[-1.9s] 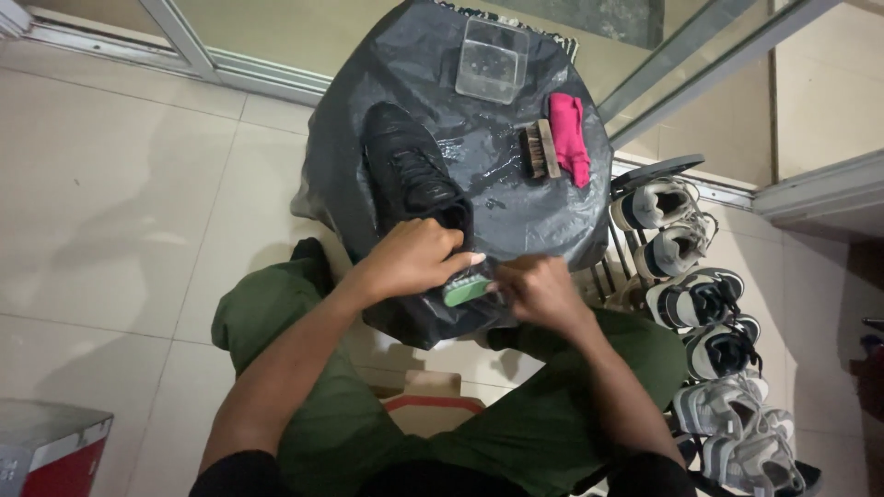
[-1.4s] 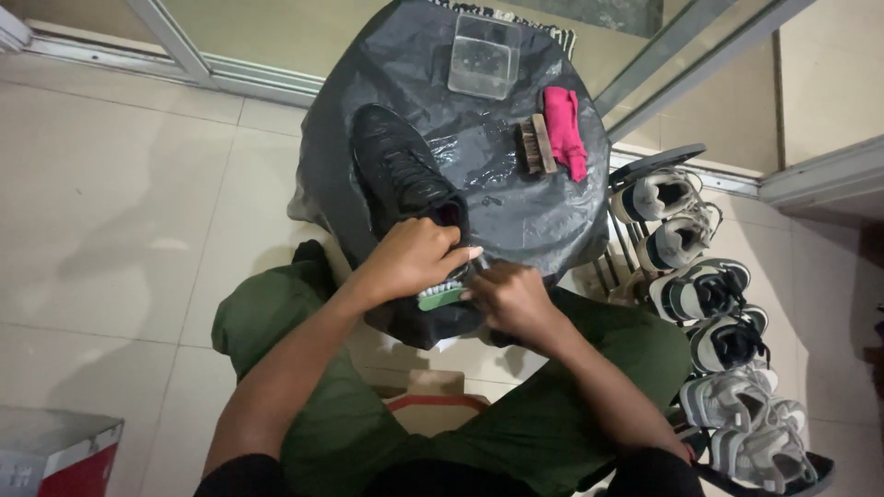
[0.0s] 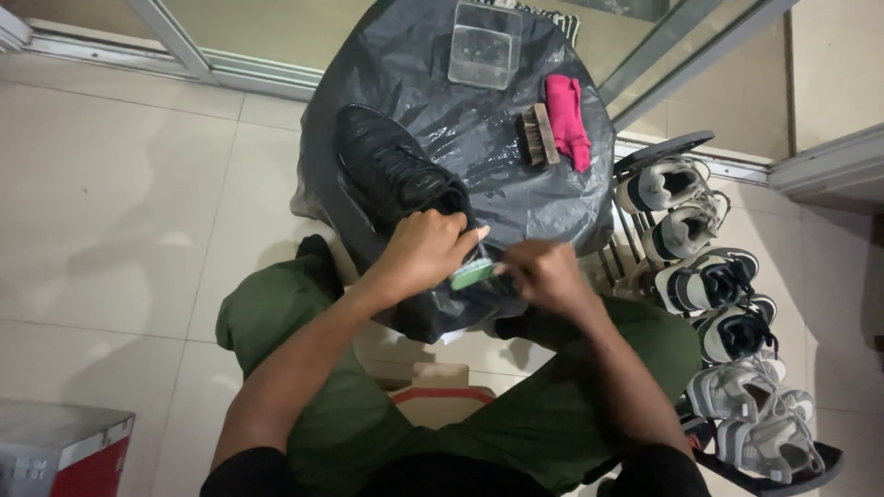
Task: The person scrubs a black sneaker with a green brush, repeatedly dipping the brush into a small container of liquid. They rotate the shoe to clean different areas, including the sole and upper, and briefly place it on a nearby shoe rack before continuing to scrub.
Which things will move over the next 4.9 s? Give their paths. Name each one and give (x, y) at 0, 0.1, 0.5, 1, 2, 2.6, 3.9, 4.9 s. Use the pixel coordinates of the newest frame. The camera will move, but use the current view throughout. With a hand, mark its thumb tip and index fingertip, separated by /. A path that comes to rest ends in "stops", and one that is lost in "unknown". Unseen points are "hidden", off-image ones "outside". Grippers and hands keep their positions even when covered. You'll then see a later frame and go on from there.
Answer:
black sneaker: (405, 181) (404, 181) (399, 180) (402, 180) (416, 218) (417, 222) (363, 191) (380, 194)
green scrub brush: (481, 272) (479, 275) (484, 273) (495, 262) (506, 221) (476, 246) (486, 40) (516, 35)
left hand: (480, 235)/(459, 239) (482, 235)/(459, 236) (486, 235)/(460, 229) (467, 246)/(447, 232) (484, 175)/(451, 191) (485, 176)/(455, 194) (418, 129)/(392, 157) (452, 138)/(425, 156)
right hand: (505, 269)/(506, 271) (503, 275)/(508, 272) (509, 273)/(511, 274) (514, 259)/(519, 263) (537, 209)/(544, 223) (509, 269)/(503, 242) (502, 48)/(504, 46) (515, 52)/(527, 44)

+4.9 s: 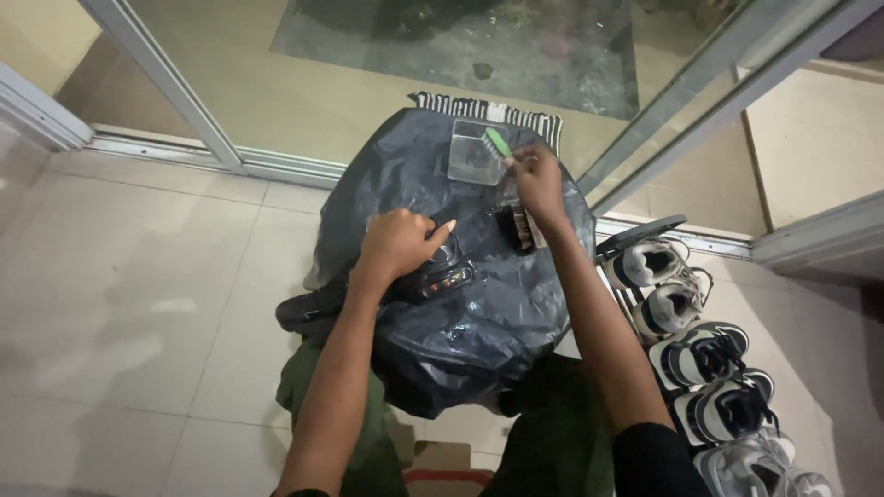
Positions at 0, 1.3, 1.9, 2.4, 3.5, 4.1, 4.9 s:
green scrub brush: (503, 148) (471, 273) (468, 273) (492, 251) (470, 279) (478, 274) (457, 283)
left hand: (449, 231)/(427, 245) (444, 226)/(428, 241) (443, 228)/(426, 244) (444, 233)/(426, 247) (456, 230)/(432, 245) (430, 246)/(424, 234) (408, 265)/(390, 208)
right hand: (502, 161)/(512, 154) (487, 267)/(493, 268) (486, 261)/(486, 264) (501, 245)/(510, 243) (485, 270)/(493, 269) (486, 267)/(499, 270) (475, 276)/(484, 279)

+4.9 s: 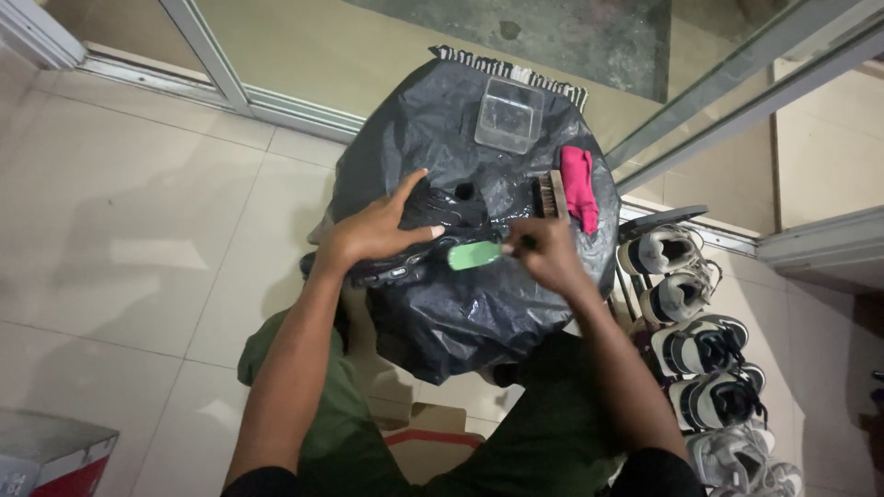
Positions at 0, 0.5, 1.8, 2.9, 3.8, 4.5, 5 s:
black sneaker: (407, 240) (406, 242) (407, 248) (408, 245) (410, 242) (411, 241) (436, 196)
green scrub brush: (483, 254) (495, 241) (475, 238) (472, 243) (483, 242) (456, 259) (445, 268)
left hand: (441, 232)/(424, 169) (440, 236)/(430, 181) (444, 225)/(435, 189) (441, 224)/(433, 190) (442, 226)/(434, 190) (442, 225)/(433, 188) (448, 185)/(424, 151)
right hand: (502, 249)/(512, 253) (512, 242)/(513, 235) (497, 229)/(504, 229) (498, 231)/(505, 237) (505, 237)/(512, 236) (482, 258)/(481, 259) (453, 295)/(459, 300)

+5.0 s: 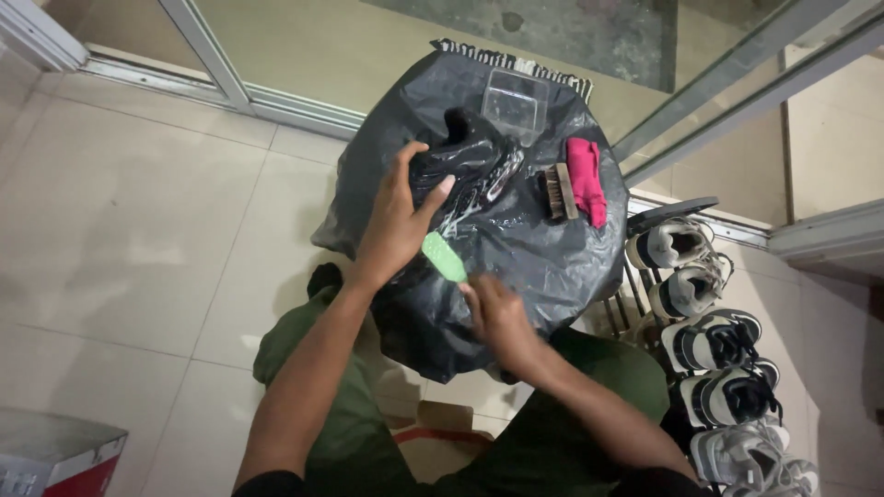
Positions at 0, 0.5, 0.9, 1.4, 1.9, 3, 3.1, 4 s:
black sneaker: (439, 191) (426, 140) (422, 142) (430, 142) (447, 149) (399, 131) (392, 126) (376, 122)
green scrub brush: (450, 265) (460, 253) (456, 243) (460, 223) (483, 194) (451, 251) stops
left hand: (452, 179)/(427, 145) (416, 150)/(372, 132) (414, 148)/(368, 133) (419, 143)/(373, 131) (443, 154)/(399, 141) (386, 120)/(347, 122) (379, 117)/(339, 121) (346, 116)/(320, 138)
right hand: (458, 292)/(464, 297) (460, 283)/(464, 286) (456, 272)/(460, 279) (457, 253)/(464, 259) (476, 224)/(483, 231) (447, 274)/(462, 280) (446, 283)/(461, 287) (451, 280)/(465, 276)

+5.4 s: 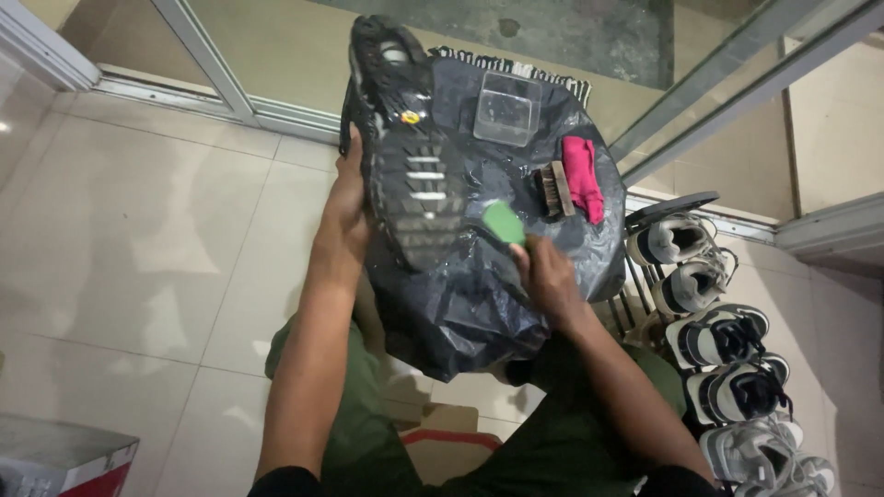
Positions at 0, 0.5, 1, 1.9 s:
black sneaker: (405, 145) (448, 184) (452, 210) (437, 207)
green scrub brush: (510, 231) (603, 183) (582, 185) (529, 228)
left hand: (355, 125)/(349, 153) (453, 197)/(436, 145) (472, 227)/(480, 178) (451, 221)/(476, 185)
right hand: (507, 251)/(519, 247) (600, 207)/(599, 207) (575, 204)/(585, 203) (538, 224)/(547, 223)

